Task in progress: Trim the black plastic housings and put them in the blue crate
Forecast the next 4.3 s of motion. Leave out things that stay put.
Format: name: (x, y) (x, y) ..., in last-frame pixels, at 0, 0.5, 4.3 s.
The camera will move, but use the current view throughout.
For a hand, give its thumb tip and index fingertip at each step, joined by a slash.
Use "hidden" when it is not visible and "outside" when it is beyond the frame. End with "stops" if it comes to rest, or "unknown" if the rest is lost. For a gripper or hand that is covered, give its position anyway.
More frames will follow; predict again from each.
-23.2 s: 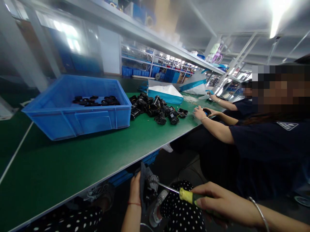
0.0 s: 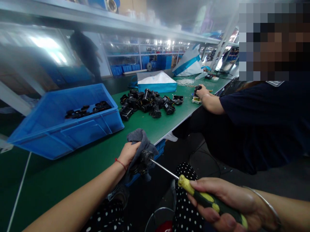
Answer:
yellow and green screwdriver: (193, 189) (192, 190) (164, 177)
black plastic housing: (145, 160) (146, 162) (137, 141)
left hand: (146, 143)/(144, 145) (145, 143)/(142, 146) (129, 128)/(134, 129)
right hand: (189, 183)/(193, 202) (183, 180)/(194, 204) (161, 179)/(159, 182)

